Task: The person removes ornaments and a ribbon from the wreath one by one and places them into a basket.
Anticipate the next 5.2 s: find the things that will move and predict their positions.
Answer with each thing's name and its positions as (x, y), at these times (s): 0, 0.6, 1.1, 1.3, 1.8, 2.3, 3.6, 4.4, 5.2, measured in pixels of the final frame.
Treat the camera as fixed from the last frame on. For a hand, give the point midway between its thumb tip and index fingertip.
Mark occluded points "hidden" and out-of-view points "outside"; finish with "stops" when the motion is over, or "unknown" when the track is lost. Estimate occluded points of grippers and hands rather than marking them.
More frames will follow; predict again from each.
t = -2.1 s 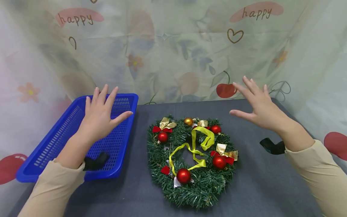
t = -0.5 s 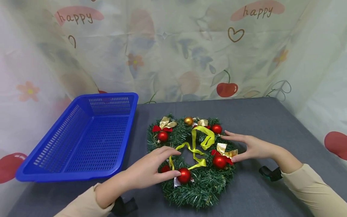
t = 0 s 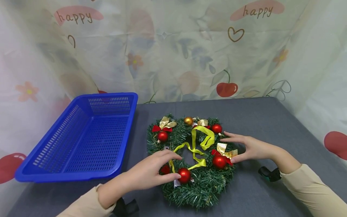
red ball ornament: (184, 175) (184, 175) (184, 175) (184, 176) (180, 175) (175, 172) (164, 159) (160, 151) (152, 140)
left hand: (181, 165) (185, 172) (186, 174) (186, 173) (183, 173) (178, 171) (167, 157) (163, 150) (155, 140)

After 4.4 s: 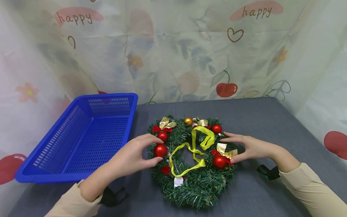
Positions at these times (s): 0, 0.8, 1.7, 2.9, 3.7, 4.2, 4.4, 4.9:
red ball ornament: (160, 151) (153, 140) (140, 127) (115, 111) (108, 109) (109, 111) (110, 112) (112, 116)
left hand: (163, 150) (155, 140) (142, 127) (119, 112) (112, 110) (113, 111) (114, 113) (115, 115)

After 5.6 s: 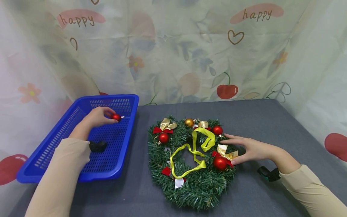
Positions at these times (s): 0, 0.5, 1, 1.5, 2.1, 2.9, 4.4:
red ball ornament: (116, 118) (119, 124) (119, 127) (123, 135) stops
left hand: (119, 118) (122, 124) (122, 127) (122, 127) (129, 112) (150, 118) (168, 136)

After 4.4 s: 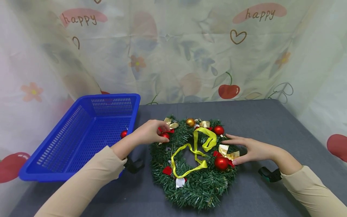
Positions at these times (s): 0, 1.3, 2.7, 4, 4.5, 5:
red ball ornament: (165, 137) (165, 134) (159, 122) (151, 115) (140, 111) (129, 110)
left hand: (170, 136) (169, 133) (162, 122) (153, 115) (142, 111) (132, 109)

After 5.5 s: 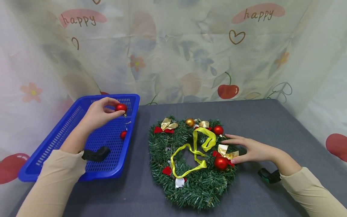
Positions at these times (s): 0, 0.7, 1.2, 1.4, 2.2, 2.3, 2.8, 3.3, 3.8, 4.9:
red ball ornament: (121, 109) (116, 111) (115, 113) (116, 112) (122, 117) (121, 118) (123, 121) (124, 123) (127, 126) (127, 126)
left hand: (124, 108) (119, 109) (119, 111) (119, 111) (124, 116) (124, 117) (126, 120) (126, 122) (125, 119) (149, 112)

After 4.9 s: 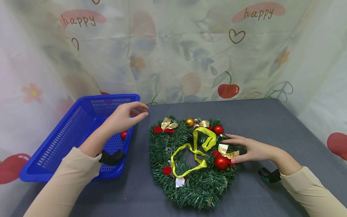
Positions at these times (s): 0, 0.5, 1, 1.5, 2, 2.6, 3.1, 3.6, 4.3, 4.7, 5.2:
red ball ornament: (221, 163) (221, 163) (221, 163) (221, 163) (221, 163) (220, 163) (214, 160) (206, 156) (197, 155) (193, 152) (188, 149)
left hand: (149, 112) (174, 127) (200, 148) (217, 159) (218, 159) (218, 161) (212, 159) (205, 154) (197, 153) (192, 151) (189, 148)

